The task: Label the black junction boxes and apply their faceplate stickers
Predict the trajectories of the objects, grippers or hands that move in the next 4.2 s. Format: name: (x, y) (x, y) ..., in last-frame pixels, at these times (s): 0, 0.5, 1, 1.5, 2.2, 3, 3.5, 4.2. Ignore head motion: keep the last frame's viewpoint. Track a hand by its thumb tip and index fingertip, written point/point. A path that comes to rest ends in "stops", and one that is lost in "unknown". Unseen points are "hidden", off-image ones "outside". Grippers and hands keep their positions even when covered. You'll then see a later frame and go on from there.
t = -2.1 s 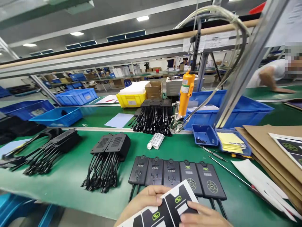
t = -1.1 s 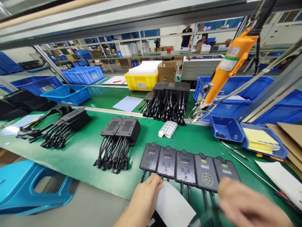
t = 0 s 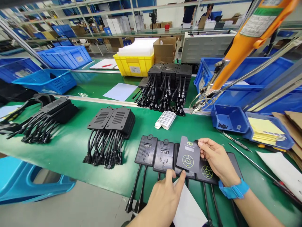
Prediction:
black and green faceplate sticker: (188, 156) (188, 156) (187, 156) (188, 156) (185, 160) stops
left hand: (165, 189)/(182, 171) (166, 190)/(183, 173) (168, 191)/(184, 179) (167, 192)/(182, 186) (157, 190)/(170, 172) (158, 191)/(174, 173) stops
right hand: (198, 142)/(198, 142) (197, 143)/(197, 143) (197, 143)/(197, 143) (197, 143)/(197, 143) (191, 147)/(191, 147) (190, 148)/(190, 147) (190, 148)/(189, 148) (189, 158)/(189, 145)

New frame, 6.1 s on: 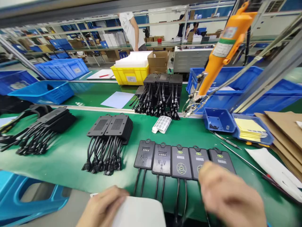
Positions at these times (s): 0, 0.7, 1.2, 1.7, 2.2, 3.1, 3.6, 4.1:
white sticker backing sheet: (139, 213) (151, 213) stops
left hand: (123, 196)/(126, 200) (146, 194)/(150, 172) (148, 194)/(153, 173) (148, 192)/(152, 173) (148, 193)/(152, 173) (145, 191)/(152, 174) (145, 186)/(152, 172) (145, 184)/(152, 172)
right hand: (204, 197)/(202, 201) (164, 144)/(167, 147) (164, 144)/(167, 147) (165, 146)/(168, 148) (165, 146)/(167, 148) (151, 208)/(151, 164) (194, 183)/(188, 170) (194, 185)/(187, 170)

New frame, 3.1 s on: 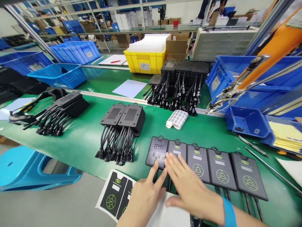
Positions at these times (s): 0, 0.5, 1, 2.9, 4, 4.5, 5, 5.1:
white sticker backing sheet: (163, 213) (163, 213) (163, 213) (206, 186) (204, 176) (135, 80) (131, 92) (131, 92)
black and green faceplate sticker: (126, 199) (126, 199) (126, 199) hidden hidden hidden (281, 183) (276, 179)
left hand: (157, 186)/(165, 170) (157, 181)/(165, 169) (158, 180)/(164, 169) (181, 185)/(177, 196) (184, 152)/(174, 150) (143, 106)/(139, 99) (160, 159)/(146, 142) (160, 158)/(150, 146)
right hand: (165, 207)/(165, 161) (215, 189)/(206, 173) (215, 191)/(206, 173) (282, 193)/outside unknown

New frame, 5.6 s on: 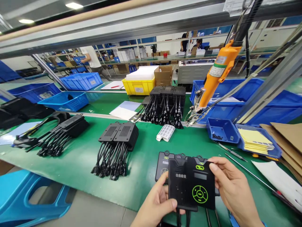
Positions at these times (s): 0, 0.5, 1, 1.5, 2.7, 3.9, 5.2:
black junction box with cables: (180, 183) (191, 191) (191, 192) (191, 193) (193, 194) hidden (148, 165)
black and green faceplate sticker: (200, 184) (192, 191) (192, 193) (192, 194) (193, 196) hidden (148, 165)
white cloth glove: (279, 179) (279, 179) (279, 179) (279, 179) (279, 179) (278, 174) (188, 187)
left hand: (180, 201)/(176, 171) (186, 221)/(178, 176) (185, 219)/(179, 177) (186, 217)/(180, 177) (191, 220)/(180, 177) unknown
right hand: (210, 165)/(208, 162) (199, 173)/(198, 170) (199, 173)/(198, 170) (200, 174)/(199, 171) (200, 178)/(198, 173) (288, 183)/(287, 185) (198, 203)/(185, 186)

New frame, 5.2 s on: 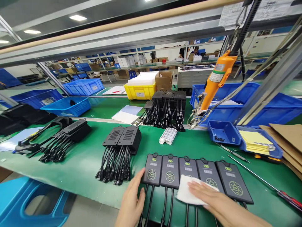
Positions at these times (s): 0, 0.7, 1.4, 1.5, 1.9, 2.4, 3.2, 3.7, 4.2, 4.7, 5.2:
black junction box with cables: (188, 170) (188, 170) (188, 170) (188, 170) (188, 170) (188, 170) (188, 170) (188, 170) (188, 170) (189, 173) (190, 177)
black junction box with cables: (209, 175) (209, 175) (209, 175) (209, 175) (209, 175) (212, 177) (200, 182) (199, 183) (200, 183) (198, 182) (194, 179)
black junction box with cables: (234, 182) (234, 182) (234, 182) (234, 182) (235, 179) (220, 178) (211, 183) (212, 184) (212, 181) (203, 178) (206, 173)
white cloth glove: (193, 190) (299, 195) stops
left hand: (140, 187)/(143, 169) (189, 204)/(197, 184) (193, 200)/(198, 185) (190, 200)/(197, 186) (224, 211)/(216, 163) (214, 204)/(206, 152) (204, 203)/(198, 153) (202, 205)/(194, 154) (196, 208)/(192, 154) (206, 225)/(196, 157) (198, 204)/(189, 151)
right hand: (205, 206)/(191, 189) (263, 200)/(259, 181) (244, 197)/(235, 183) (243, 197)/(236, 182) (241, 197)/(238, 175) (214, 185)/(215, 164) (223, 198)/(216, 173) (220, 208)/(215, 176) (214, 195)/(208, 172) (204, 190)/(201, 168) (213, 188)/(206, 168)

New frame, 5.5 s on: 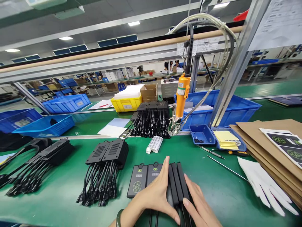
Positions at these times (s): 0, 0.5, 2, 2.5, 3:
black junction box with cables: (154, 174) (167, 183) hidden hidden hidden
stack of black junction boxes: hidden hidden (187, 187) (195, 183) (203, 180)
left hand: (180, 224)/(166, 159) (170, 212)/(158, 156) unknown
right hand: (183, 198)/(182, 177) (179, 199)/(182, 173) (193, 193)/(201, 173) unknown

